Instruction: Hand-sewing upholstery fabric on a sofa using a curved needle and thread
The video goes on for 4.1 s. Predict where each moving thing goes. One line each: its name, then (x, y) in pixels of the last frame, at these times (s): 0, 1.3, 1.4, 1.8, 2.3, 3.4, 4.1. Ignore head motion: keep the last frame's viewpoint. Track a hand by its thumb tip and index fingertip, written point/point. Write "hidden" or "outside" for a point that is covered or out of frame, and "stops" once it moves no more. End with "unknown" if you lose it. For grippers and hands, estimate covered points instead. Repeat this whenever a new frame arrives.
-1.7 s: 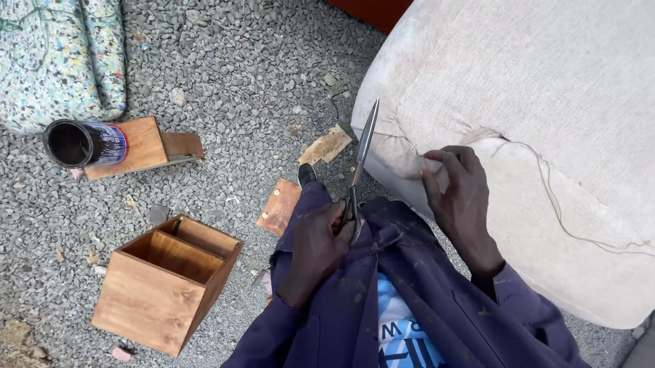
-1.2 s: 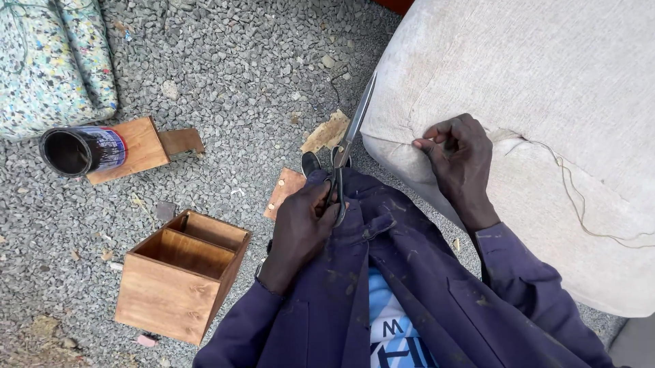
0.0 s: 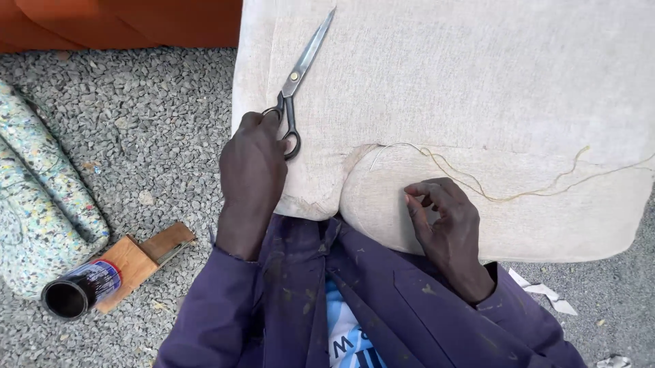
yellowish sewing thread: (512, 195) (512, 195) (512, 195) (481, 151) (476, 182) (441, 210) (443, 208)
left hand: (283, 149)/(276, 125) (367, 177)/(364, 179) (375, 179)/(370, 182) (386, 169)/(392, 151) (417, 218)/(425, 211) (383, 228)/(384, 218) (377, 220)/(376, 215)
right hand: (405, 195)/(406, 188) (538, 202)/(535, 202) (578, 197)/(580, 194) (588, 157)/(588, 159) (422, 223)/(422, 220) (398, 223)/(381, 223) (393, 223)/(382, 224)

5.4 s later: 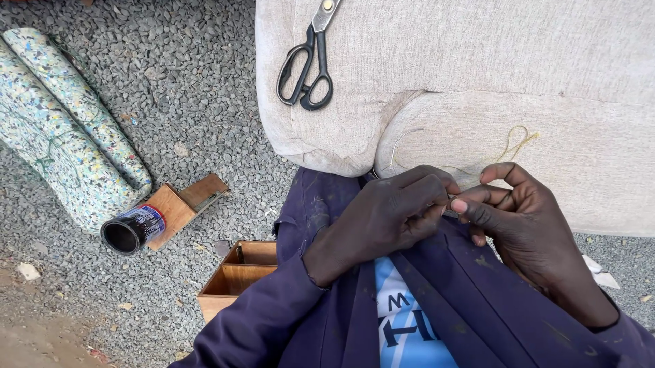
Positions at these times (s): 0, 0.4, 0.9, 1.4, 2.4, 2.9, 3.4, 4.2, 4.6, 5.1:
yellowish sewing thread: (507, 151) (473, 129) (473, 128) (469, 127) (475, 129) (470, 131) (500, 158) (477, 140) (481, 142) (367, 175)
curved needle: (393, 156) (393, 156) (393, 156) (393, 156) (393, 156) (393, 156) (393, 156) hidden hidden (293, 136)
left hand: (442, 210)/(444, 205) (441, 187)/(443, 187) (433, 187)/(438, 180) (420, 176)/(418, 175) (426, 182)/(427, 181) (419, 179)/(422, 179) (421, 186)/(426, 190) (424, 176)/(429, 161) (392, 148)/(398, 139) (279, 155)/(280, 147)
right hand: (460, 206)/(481, 182) (449, 196)/(478, 181) (444, 192)/(474, 173) (439, 181)/(444, 174) (442, 176)/(442, 171) (440, 179)/(441, 162) (439, 188)/(434, 189) (426, 182)/(433, 173) (434, 191)/(433, 187) (390, 123)/(375, 123)

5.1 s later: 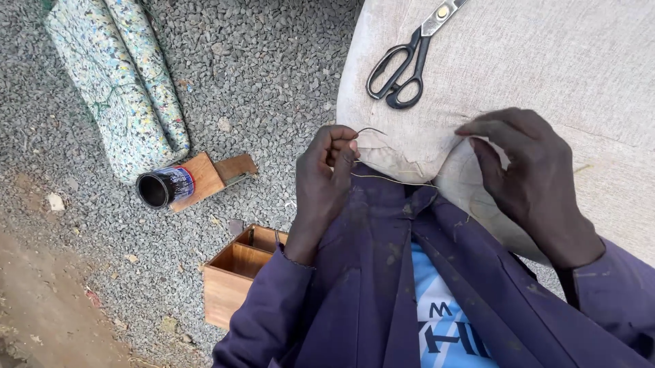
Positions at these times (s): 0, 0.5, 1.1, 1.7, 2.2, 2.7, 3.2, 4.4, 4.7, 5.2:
black-handled tailor scissors: (432, 25) (436, 6) outside stops
yellowish sewing thread: (422, 185) (417, 183) (403, 130) (395, 127) (338, 147) (319, 137) (299, 146) (315, 119) (317, 116) (311, 116)
curved needle: (369, 129) (336, 106) (356, 106) (355, 86) (339, 140) (362, 162) hidden hidden hidden hidden
left hand: (352, 143)/(355, 137) (317, 119)/(322, 111) (339, 107)/(347, 106) (335, 85)/(339, 87) (329, 161)/(332, 172) (361, 179)/(362, 188) (356, 169)/(355, 169) (357, 160)/(356, 163) (359, 157)/(358, 161) (354, 136)/(359, 141)

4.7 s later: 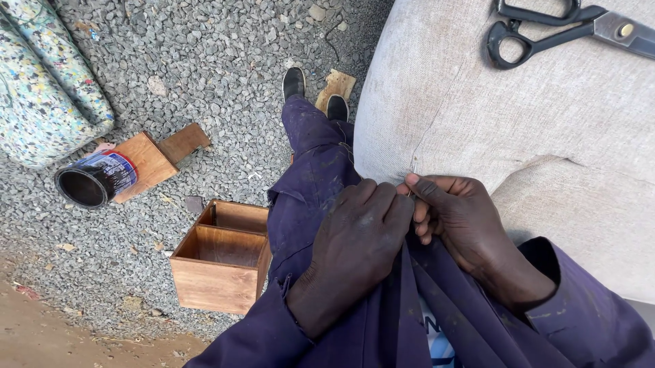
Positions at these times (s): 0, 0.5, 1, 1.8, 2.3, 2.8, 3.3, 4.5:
yellowish sewing thread: (343, 149) (337, 152) (347, 155) (338, 153) (333, 154) (363, 133) (402, 106) (382, 140)
curved needle: hidden hidden hidden (410, 174) (417, 140) (421, 135) (359, 18) (428, 118)
left hand: (405, 208)/(401, 211) (402, 188)/(401, 185) (407, 191)/(404, 189) (400, 211)/(400, 207) (401, 179)/(402, 184) (417, 179)/(405, 150) (382, 39)/(399, 44) (416, 82)/(421, 86)
right hand: (409, 179)/(398, 193) (410, 175)/(403, 193) (410, 174)/(403, 193) (443, 157)/(447, 166) (440, 150)/(444, 139) (428, 124)/(428, 126) (382, 184)/(362, 173) (378, 172)/(370, 156)

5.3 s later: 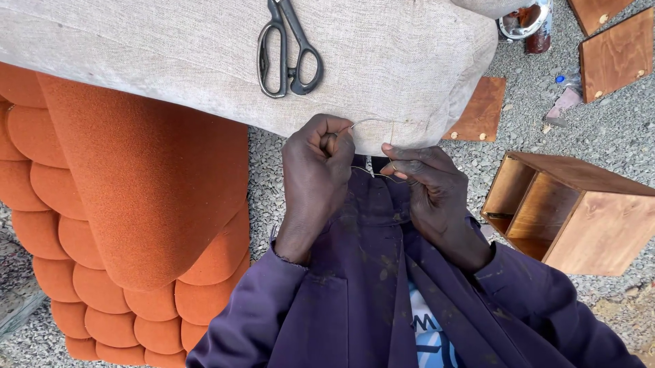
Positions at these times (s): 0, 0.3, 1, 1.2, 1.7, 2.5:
yellowish sewing thread: (379, 175) (386, 138) (438, 187) (415, 192) (359, 204) (397, 163)
left hand: (346, 132)/(355, 129) (377, 128)/(378, 132) (426, 152)/(435, 136) (392, 157)/(419, 147) (280, 188)/(290, 176) (349, 134)/(354, 129)
right hand: (398, 161)/(383, 162) (380, 187)/(374, 172) (443, 156)/(449, 187) (450, 156)/(426, 186) (428, 184)/(410, 179) (412, 191)/(398, 181)

